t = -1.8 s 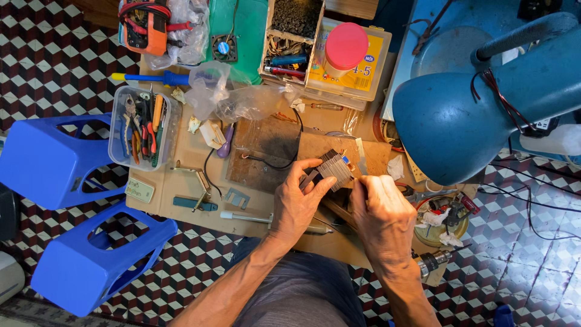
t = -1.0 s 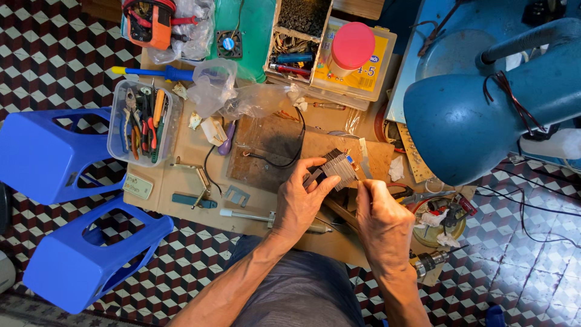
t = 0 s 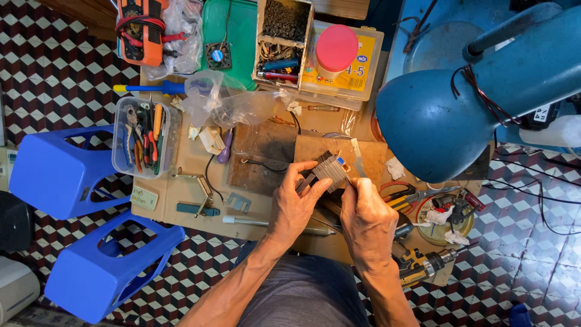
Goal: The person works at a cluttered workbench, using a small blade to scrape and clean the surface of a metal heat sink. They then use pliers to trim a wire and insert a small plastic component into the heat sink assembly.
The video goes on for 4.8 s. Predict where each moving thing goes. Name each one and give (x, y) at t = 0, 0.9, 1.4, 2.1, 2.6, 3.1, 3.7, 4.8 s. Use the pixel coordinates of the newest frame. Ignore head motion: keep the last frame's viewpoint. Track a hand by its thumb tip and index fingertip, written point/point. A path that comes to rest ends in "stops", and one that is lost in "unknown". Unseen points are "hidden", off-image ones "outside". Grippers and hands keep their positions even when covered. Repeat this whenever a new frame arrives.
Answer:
small transformer with finned metal core: (330, 172) (330, 171) (329, 172) (329, 172) (328, 172) (330, 170) (333, 166) (338, 159)
thin grey metal blade strip: (349, 179) (350, 180) (348, 179) (347, 179) (346, 178) (350, 179) (324, 209) (408, 197)
left hand: (328, 182)/(314, 164) (327, 182)/(315, 165) (327, 182)/(315, 164) (326, 181)/(314, 163) (327, 181)/(313, 164) (326, 181)/(310, 162) (319, 192)/(336, 184) (349, 173)/(332, 144)
right hand: (350, 187)/(353, 187) (352, 189)/(362, 180) (348, 188)/(354, 182) (352, 186)/(354, 183) (348, 182)/(352, 183) (361, 186)/(363, 183) (330, 214)/(330, 206) (406, 211)/(409, 196)

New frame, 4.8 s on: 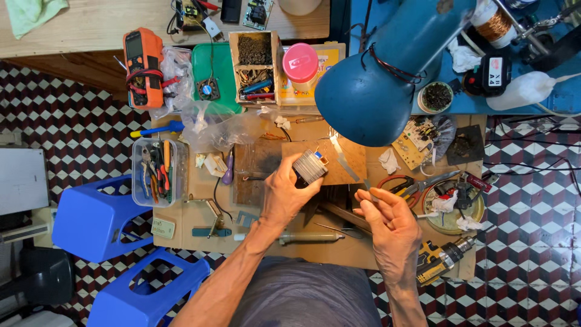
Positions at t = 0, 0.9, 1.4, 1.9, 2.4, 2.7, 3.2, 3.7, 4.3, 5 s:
small transformer with finned metal core: (310, 168) (323, 171) stops
thin grey metal blade strip: (369, 190) (370, 195) (350, 185) (338, 186) (335, 184) (332, 182) (331, 181) (329, 177) stops
left hand: (320, 178)/(301, 156) (314, 169)/(313, 171) (324, 183)/(315, 156) (329, 187)/(313, 154) stops
right hand: (368, 203)/(371, 189) (386, 199)/(382, 195) (365, 193)/(363, 189) (345, 193)/(349, 192) (341, 191)/(345, 189) (337, 190)/(341, 185) (335, 190)/(339, 184) (329, 186)/(333, 183) (328, 183)/(334, 183) (329, 184)/(333, 189)

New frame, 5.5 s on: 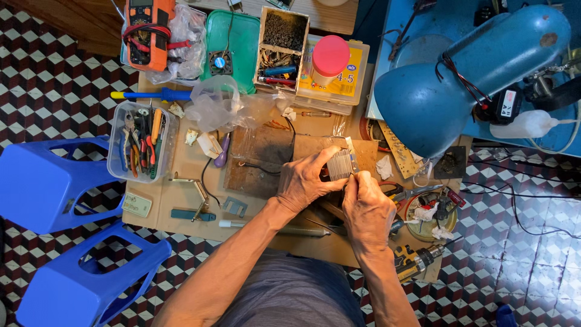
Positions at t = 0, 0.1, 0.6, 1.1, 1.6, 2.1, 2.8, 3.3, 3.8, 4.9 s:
thin grey metal blade strip: (353, 170) (352, 170) (334, 207) (333, 202) (387, 185) (364, 183) (357, 183) (355, 181) (355, 178) (362, 169)
left hand: (347, 181)/(334, 147) (346, 180)/(334, 147) (310, 180)/(321, 173) (325, 175)/(338, 162) (346, 186)/(340, 146) (346, 186)/(350, 149) (347, 186)/(351, 152) (347, 185)/(350, 152) (348, 187)/(349, 152) (352, 183)/(353, 148)
right hand: (352, 177)/(357, 187) (350, 177)/(356, 185) (342, 214)/(336, 215) (332, 212)/(330, 207) (396, 198)/(390, 186) (372, 198)/(374, 190) (362, 194)/(363, 189) (360, 190)/(362, 188) (355, 188)/(358, 186) (363, 174)/(366, 179)

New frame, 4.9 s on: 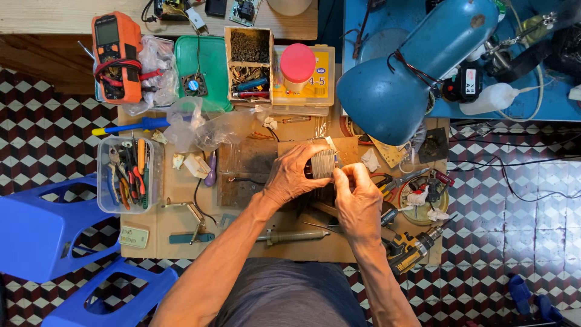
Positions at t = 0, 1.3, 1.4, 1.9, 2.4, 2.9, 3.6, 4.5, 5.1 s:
small transformer with finned metal core: (321, 164) (311, 165) (311, 166) (310, 167) (312, 180) (314, 181) (318, 169) stops
flat grey metal strip: (339, 167) (339, 167) (340, 170) (341, 165) (355, 165) (362, 162) (337, 158) (326, 155) (325, 155)
left hand: (330, 180)/(326, 147) (325, 174)/(306, 149) (325, 172)/(303, 145) (317, 188)/(308, 134) (319, 203)/(308, 148) (306, 196)/(315, 163) (330, 179)/(312, 155) (328, 183)/(310, 155) (328, 184)/(310, 154)
right hand: (337, 170)/(342, 174) (341, 172)/(353, 162) (338, 175)/(352, 166) (347, 175)/(355, 173) (355, 174)/(358, 173) (355, 170)/(356, 168) (334, 166)/(337, 161) (329, 167)/(332, 164) (326, 167)/(329, 164)

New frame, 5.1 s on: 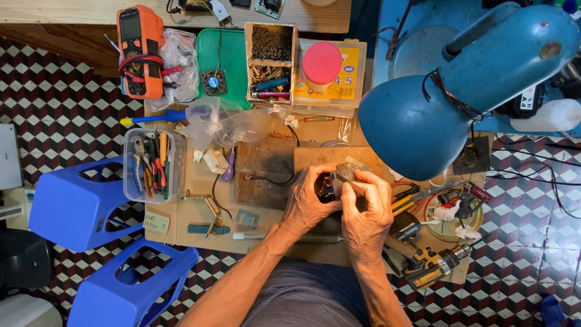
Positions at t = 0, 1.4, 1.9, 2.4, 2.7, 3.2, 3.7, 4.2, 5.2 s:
flat grey metal strip: (344, 178) hidden hidden hidden (395, 173) (379, 167) (349, 183) stops
right hand: (346, 186)/(350, 184) (336, 174)/(340, 174) (338, 180)/(341, 182) (337, 178)/(341, 200) (391, 173)/(398, 171) (391, 180)/(390, 179) (358, 194)/(362, 194) stops

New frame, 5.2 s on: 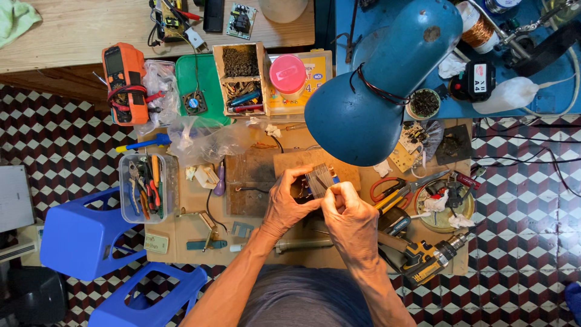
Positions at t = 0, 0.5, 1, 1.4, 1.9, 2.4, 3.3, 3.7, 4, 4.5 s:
small transformer with finned metal core: (317, 182) (317, 180) (317, 180) (316, 180) (312, 180) (303, 190) (309, 200) (311, 193) stops
flat grey metal strip: (320, 183) (321, 181) (317, 180) (313, 181) (306, 178) hidden hidden hidden hidden hidden
hammer with wooden handle: (385, 240) (385, 240) (385, 240) (385, 240) (385, 240) (385, 240) (385, 240) (385, 240) (363, 238) (330, 216)
left hand: (324, 197)/(306, 169) (325, 196)/(303, 168) (323, 196)/(303, 167) (321, 197)/(304, 169) (316, 191)/(304, 169) (317, 197)/(304, 173) (323, 210)/(305, 179) (320, 210)/(302, 177) (318, 208)/(300, 179) (318, 203)/(299, 176)
right hand: (328, 193)/(332, 194) (328, 191)/(332, 190) (324, 190)/(328, 189) (319, 190)/(324, 189) (307, 188)/(311, 190) (307, 178)/(315, 182) (304, 185)/(317, 205) (340, 238)/(341, 220) (346, 241)/(348, 228) (318, 242)/(328, 212)

